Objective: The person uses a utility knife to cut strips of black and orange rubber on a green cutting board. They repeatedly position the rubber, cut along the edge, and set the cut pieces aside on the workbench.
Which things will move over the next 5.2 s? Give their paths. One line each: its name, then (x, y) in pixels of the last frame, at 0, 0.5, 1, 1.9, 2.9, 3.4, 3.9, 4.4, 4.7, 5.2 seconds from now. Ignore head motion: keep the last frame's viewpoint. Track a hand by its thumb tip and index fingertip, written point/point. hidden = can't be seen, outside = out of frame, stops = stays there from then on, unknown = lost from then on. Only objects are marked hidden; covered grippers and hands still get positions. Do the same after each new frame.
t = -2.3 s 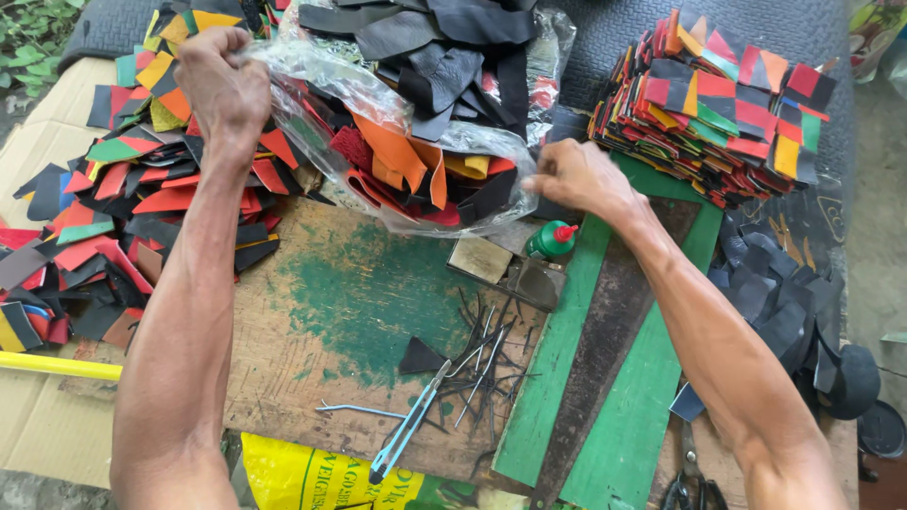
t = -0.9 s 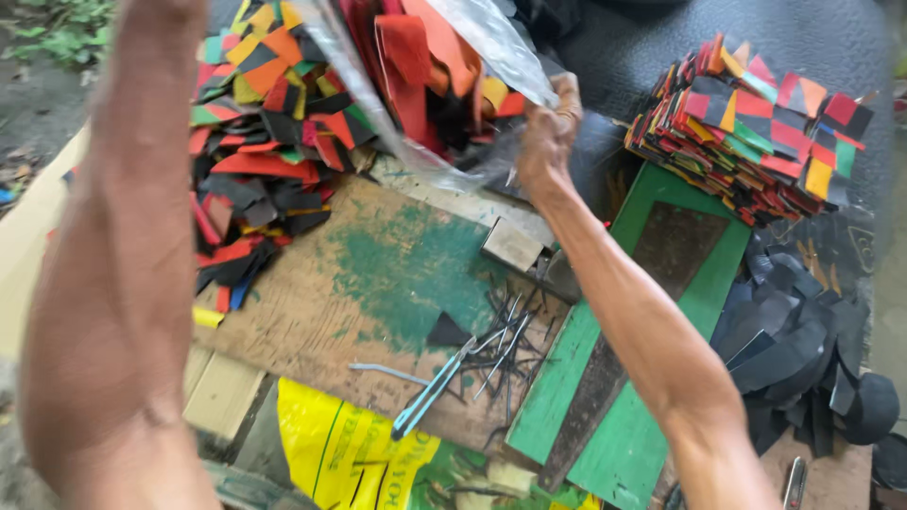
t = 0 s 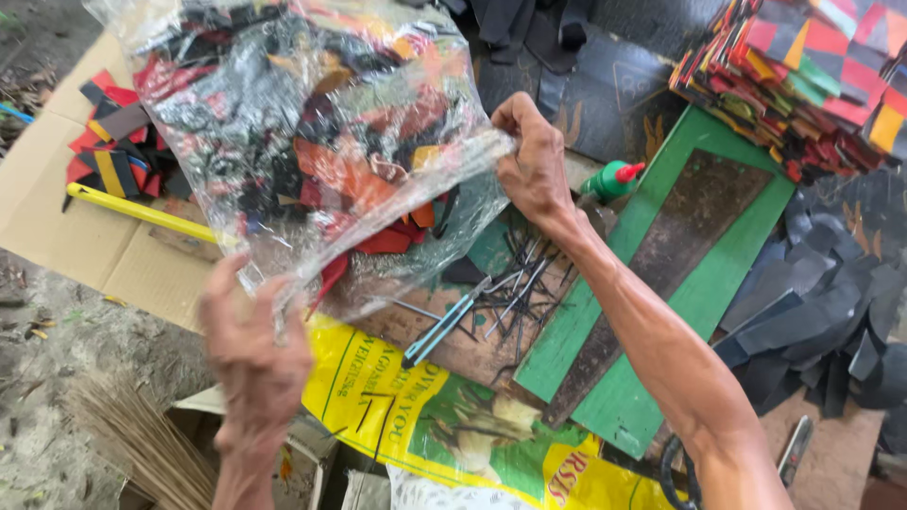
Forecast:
clear plastic bag of colored scraps: (326, 163) (338, 166) (347, 163) (358, 173) (346, 168) stops
light blue utility knife: (444, 326) (444, 326) (444, 326) (444, 326) (444, 326) (444, 326) (450, 297) (453, 321) (497, 396) (496, 376)
orange rubber strip: hidden hidden (383, 240) (383, 240) (383, 240) (383, 240) (394, 222) (623, 376) (614, 356) (619, 353)
left hand: (307, 307)/(289, 282) (331, 114)/(357, 77) (305, 167)/(325, 122) (403, 275)/(391, 248) (616, 358)/(623, 325) (469, 342)/(466, 332) (443, 321)/(443, 300) (460, 348)/(460, 327) (525, 403)/(512, 393) (537, 397)/(530, 371)
right hand: (497, 149)/(498, 131) (510, 230)/(511, 213) (409, 193)/(439, 142) (482, 251)/(489, 198) (760, 358)/(759, 317) (693, 397)/(693, 385) (470, 265)/(479, 249) (669, 319)/(667, 310) (677, 344)/(689, 325) (606, 385)/(637, 351)

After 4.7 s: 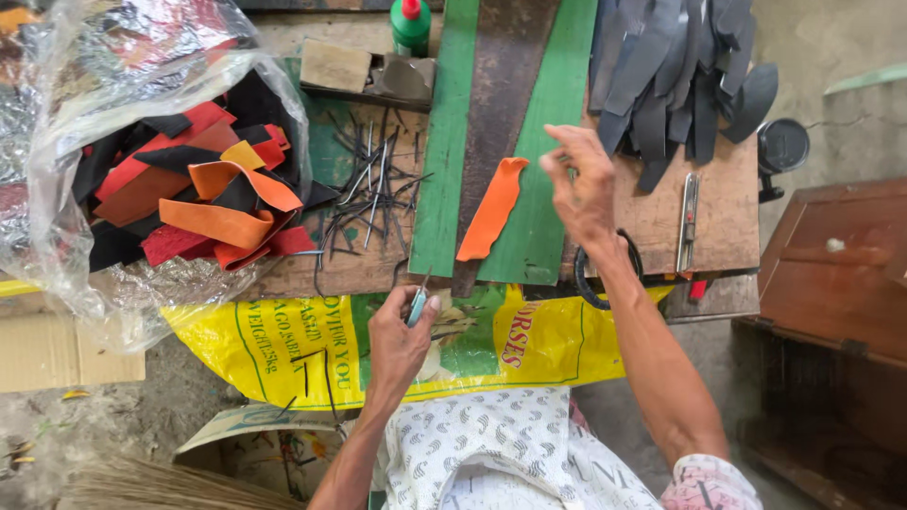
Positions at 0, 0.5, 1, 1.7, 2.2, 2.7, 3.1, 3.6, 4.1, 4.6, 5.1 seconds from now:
light blue utility knife: (418, 303) (412, 286) (419, 282) (364, 245) (364, 279) (414, 328) (415, 334) (409, 328) (420, 323) (423, 315) (422, 310)
rusty saw blade: (499, 106) (499, 106) (504, 105) (485, 115) (488, 123) (500, 139) (503, 150) (499, 147) (493, 150) (493, 145) (492, 142)
orange rubber strip: (492, 210) (496, 204) (501, 186) (490, 199) (489, 212) (476, 193) stops
left hand: (434, 298)/(423, 295) (445, 286)/(431, 266) (446, 285)/(436, 269) (409, 243)/(417, 231) (407, 283)/(418, 272) (446, 328)/(456, 329) (447, 329)/(454, 325) (437, 315)/(442, 311) (447, 309)/(449, 306) (451, 300)/(456, 307) (450, 298)/(455, 307)
right hand: (542, 166)/(543, 140) (501, 241)/(513, 193) (477, 230)/(485, 182) (491, 245)/(493, 200) (471, 245)/(475, 163) (481, 233)/(479, 176) (496, 259)/(483, 233) (502, 226)/(502, 211) (467, 201)/(475, 152) (470, 187)/(475, 139) (465, 219)/(478, 136)

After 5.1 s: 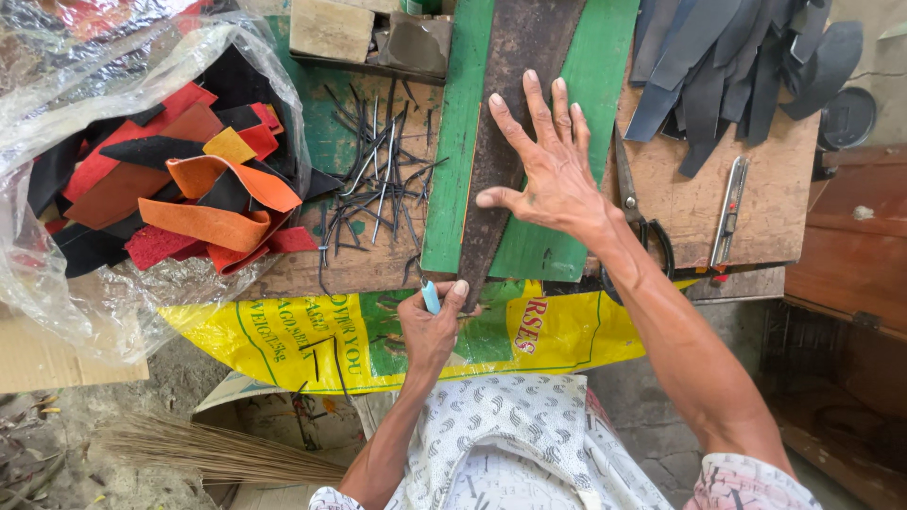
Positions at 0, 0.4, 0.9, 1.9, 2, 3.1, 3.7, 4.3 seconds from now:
light blue utility knife: (431, 296) (437, 298) (279, 303) (418, 263) (425, 249) (386, 301) (364, 255) (326, 248)
rusty saw blade: (513, 113) (519, 79) (519, 65) (519, 65) (519, 65) (521, 74) (501, 50) (493, 73)
orange rubber strip: (494, 198) (494, 198) (494, 198) (494, 198) (494, 198) (494, 198) (505, 167) (613, 131)
orange rubber strip: (234, 174) (234, 174) (199, 181) (464, 217) (474, 217) (534, 219) (473, 256) (511, 178)
left hand: (461, 285)/(466, 292) (459, 286)/(464, 297) (303, 280)/(315, 286) (442, 243)/(458, 242) (463, 255)/(467, 241) (432, 296)/(425, 290) (395, 243)/(383, 243) (385, 241)/(383, 218)
right hand: (478, 200)/(494, 102) (482, 199)/(501, 118) (282, 209)/(266, 186) (474, 200)/(476, 141) (486, 195)/(498, 155) (538, 242)/(526, 196) (498, 263)/(454, 205) (525, 182)/(530, 157)

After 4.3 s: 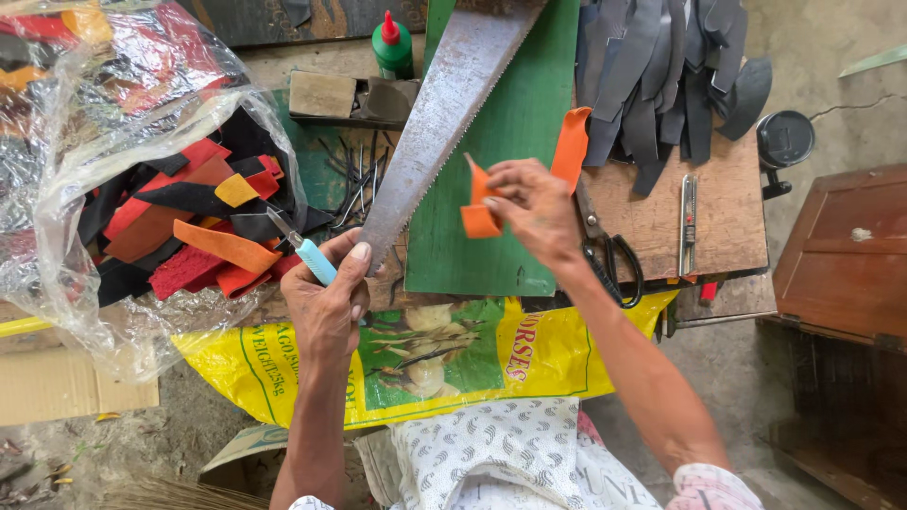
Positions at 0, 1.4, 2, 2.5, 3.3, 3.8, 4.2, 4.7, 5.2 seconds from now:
light blue utility knife: (313, 258) (409, 340) (408, 322) (406, 320) (406, 324) (405, 325) (403, 324) (389, 256) (434, 167)
rusty saw blade: (442, 111) (479, 145) (474, 145) (475, 149) (477, 149) (476, 151) (474, 153) (474, 133) (474, 133)
orange rubber strip: (479, 203) (444, 178) (444, 178) hidden hidden hidden hidden hidden hidden
left hand: (363, 250)/(363, 234) (436, 327)/(443, 326) (437, 306)/(444, 318) (437, 303)/(444, 316) (436, 308)/(445, 325) (436, 306)/(443, 321) (435, 305)/(443, 321) (392, 261)/(401, 258) (436, 173)/(441, 168)
right hand: (488, 203)/(490, 182) (486, 214)/(487, 183) (456, 186)/(461, 142) (456, 181)/(459, 139) (447, 227)/(460, 143) (445, 224)/(456, 143) (446, 227)/(456, 142) (448, 226)/(452, 143) (458, 224)/(451, 144)

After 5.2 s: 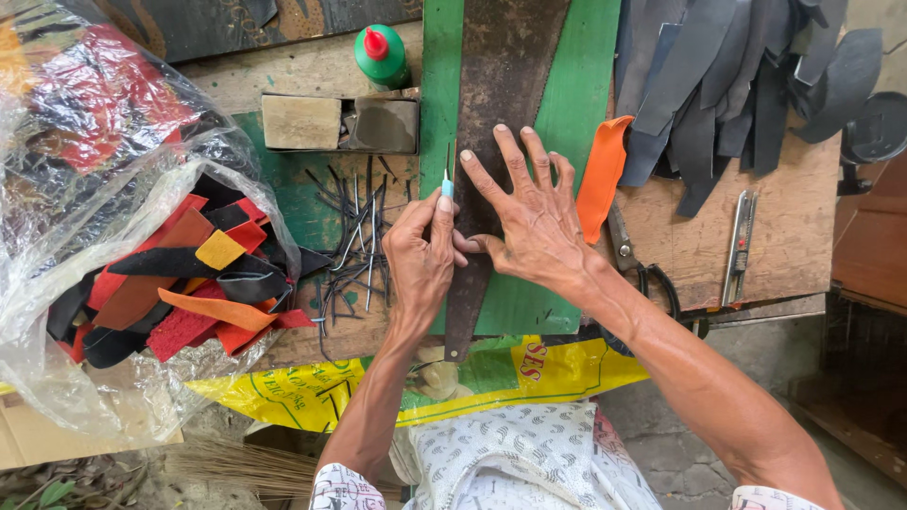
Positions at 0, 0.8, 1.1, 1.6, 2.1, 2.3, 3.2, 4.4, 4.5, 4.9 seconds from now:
light blue utility knife: (446, 188) (451, 174) (453, 177) (452, 238) (439, 239) (451, 183) stops
left hand: (449, 200)/(455, 186) (451, 181)/(453, 171) (454, 190)/(456, 183) (452, 255)/(455, 245) (439, 255)/(439, 239) (451, 194)/(451, 180) (453, 194)/(455, 195) (450, 190)/(450, 178) stops

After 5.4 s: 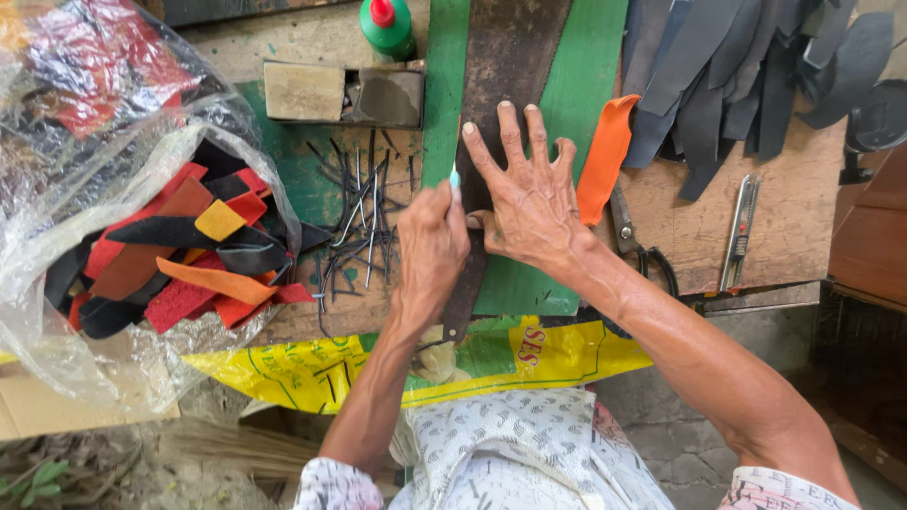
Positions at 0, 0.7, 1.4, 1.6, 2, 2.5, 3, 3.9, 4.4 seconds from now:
light blue utility knife: (455, 183) (378, 254) (449, 139) (444, 132) (322, 202) (442, 249) (451, 245) (435, 328) (311, 311)
rusty saw blade: (499, 116) (499, 116) (499, 116) (499, 116) (499, 116) (499, 116) (499, 116) (499, 116) (437, 133)
left hand: (454, 195)/(456, 196) (403, 266)/(396, 255) (459, 143)/(453, 137) (453, 138)/(444, 144) (355, 189)/(347, 191) (448, 262)/(451, 247) (456, 256)/(460, 246) (447, 322)/(425, 300) (340, 309)/(311, 287)
right hand: (485, 225)/(470, 130) (479, 226)/(472, 130) (477, 223)/(473, 128) (477, 223)/(472, 128) (475, 223)/(473, 128) (474, 222)/(474, 135) (474, 222)/(474, 134) (475, 206)/(493, 128) (489, 198)/(490, 165)

